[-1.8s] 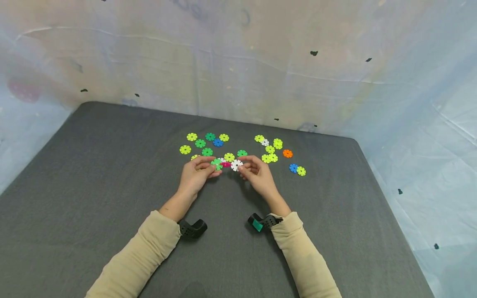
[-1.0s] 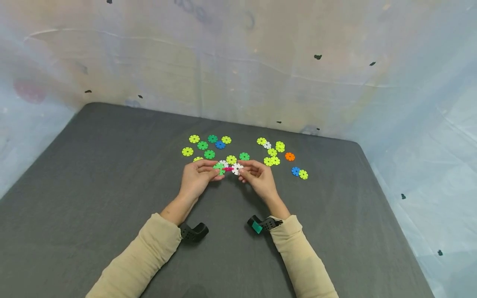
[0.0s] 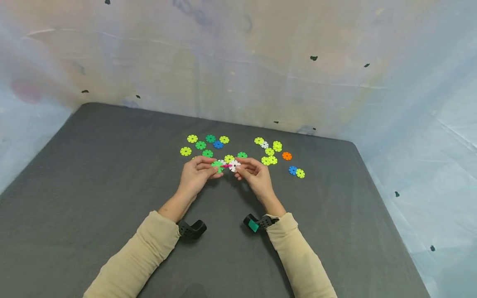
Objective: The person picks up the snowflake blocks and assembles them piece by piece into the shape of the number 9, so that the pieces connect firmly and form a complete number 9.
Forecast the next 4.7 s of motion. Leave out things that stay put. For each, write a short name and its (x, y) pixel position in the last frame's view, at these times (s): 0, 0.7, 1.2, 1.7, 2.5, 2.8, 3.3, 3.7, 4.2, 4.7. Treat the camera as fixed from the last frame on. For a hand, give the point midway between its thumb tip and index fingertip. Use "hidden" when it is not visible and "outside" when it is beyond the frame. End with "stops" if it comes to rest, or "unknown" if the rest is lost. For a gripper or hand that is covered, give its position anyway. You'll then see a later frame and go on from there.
green snowflake block: (218, 166) (209, 171) (198, 170) (196, 171) (201, 172) (203, 173) stops
pink snowflake block: (227, 166) (219, 168) (208, 168) (205, 169) (209, 168) (211, 170) stops
white snowflake block: (234, 166) (227, 166) (217, 167) (213, 166) (214, 164) (216, 165) stops
white snowflake block: (221, 162) (221, 162) (221, 162) (221, 164) (228, 166) stops
left hand: (214, 165) (216, 169) (206, 170) (203, 171) (211, 166) (214, 166) stops
right hand: (233, 164) (227, 161) (222, 159) (218, 163) (227, 164) (230, 161) (230, 165) stops

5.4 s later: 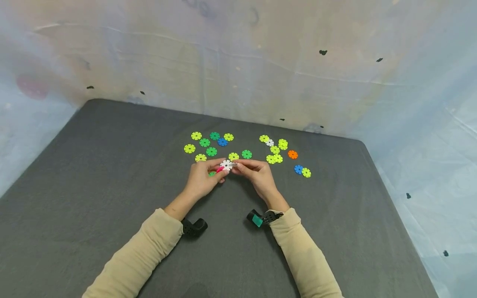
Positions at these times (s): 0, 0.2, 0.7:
pink snowflake block: (220, 170) (220, 170) (210, 165)
white snowflake block: (227, 166) (228, 166) (213, 160)
white snowflake block: (234, 165) (235, 165) (222, 157)
left hand: (224, 166) (224, 167) (211, 161)
right hand: (232, 164) (232, 164) (241, 155)

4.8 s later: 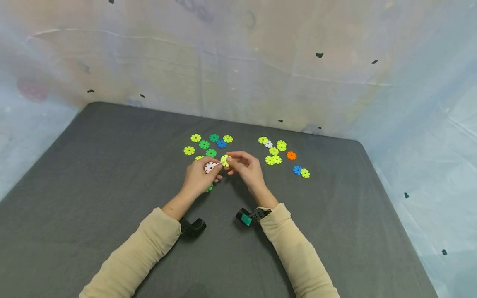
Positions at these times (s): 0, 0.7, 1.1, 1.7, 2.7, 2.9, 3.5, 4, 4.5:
white snowflake block: (209, 167) (199, 168) (202, 168) (208, 168) (210, 170) (208, 168) (210, 169) (214, 180) (206, 180)
white snowflake block: (217, 165) (204, 164) (207, 163) (212, 163) (217, 166) (215, 164) (216, 165) hidden hidden
yellow snowflake block: (226, 161) (212, 161) (214, 160) (218, 159) (225, 162) (223, 161) (223, 162) (220, 164) (206, 162)
green snowflake block: hidden (243, 156) (242, 160) (239, 155) (235, 158) (234, 160) (231, 160) (228, 161) (215, 159)
left hand: (218, 165) (207, 158) (209, 158) (215, 159) (221, 162) (220, 161) (220, 161) (216, 163) (209, 161)
right hand: (224, 156) (233, 154) (234, 159) (230, 153) (230, 156) (230, 158) (226, 160) (223, 159) (224, 155)

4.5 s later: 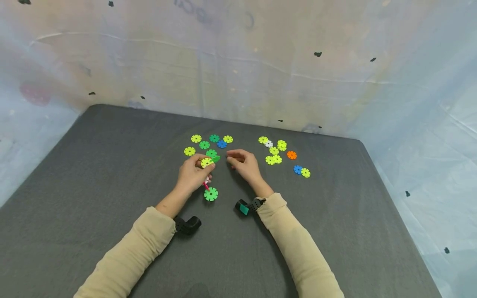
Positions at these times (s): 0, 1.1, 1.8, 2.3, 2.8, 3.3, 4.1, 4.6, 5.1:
yellow snowflake block: (206, 162) (195, 162) (199, 163) (207, 162) (209, 163) (211, 161) (212, 163) (212, 163) (204, 166)
green snowflake block: (215, 159) (203, 157) (210, 160) (219, 161) (220, 162) (222, 161) (223, 163) (221, 161) (212, 163)
green snowflake block: (211, 153) (212, 153) (221, 156) (227, 157) (229, 159) (231, 160) (231, 161) (228, 160) (218, 159)
left hand: (209, 161) (199, 159) (204, 159) (212, 160) (214, 162) (215, 162) (217, 162) (218, 161) (211, 161)
right hand: (224, 155) (210, 152) (219, 156) (225, 156) (227, 157) (227, 159) (226, 158) (224, 156) (221, 156)

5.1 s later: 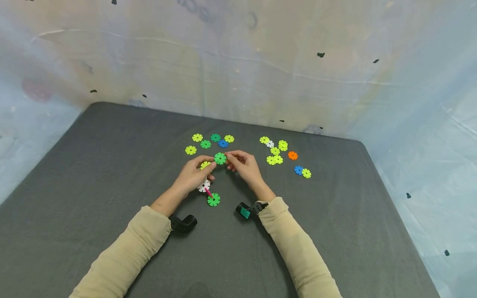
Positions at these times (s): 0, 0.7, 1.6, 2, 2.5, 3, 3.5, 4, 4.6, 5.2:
green snowflake block: (214, 199) (203, 190) (212, 197) (211, 199) (212, 200) (213, 202) (213, 202) (197, 198) stops
pink snowflake block: (209, 193) (195, 186) (204, 192) (204, 194) (205, 195) (206, 197) (205, 196) (190, 192) stops
white snowflake block: (204, 185) (189, 182) (196, 187) (196, 188) (198, 190) (199, 191) (200, 191) (183, 186) stops
yellow snowflake block: (205, 166) hidden (189, 167) (192, 167) (196, 168) (199, 168) (199, 167) (180, 164) stops
green snowflake block: (220, 158) (198, 152) (201, 158) (205, 159) (208, 158) (210, 160) (210, 159) (192, 154) stops
yellow snowflake block: hidden (202, 160) (215, 158) (216, 158) (218, 157) (220, 157) (220, 157) (203, 153) stops
left hand: (212, 160) (191, 154) (198, 154) (202, 155) (206, 157) (208, 157) (209, 156) (192, 153) stops
right hand: (222, 155) (202, 159) (214, 158) (215, 158) (218, 157) (218, 158) (217, 159) (205, 165) (197, 173) (205, 171)

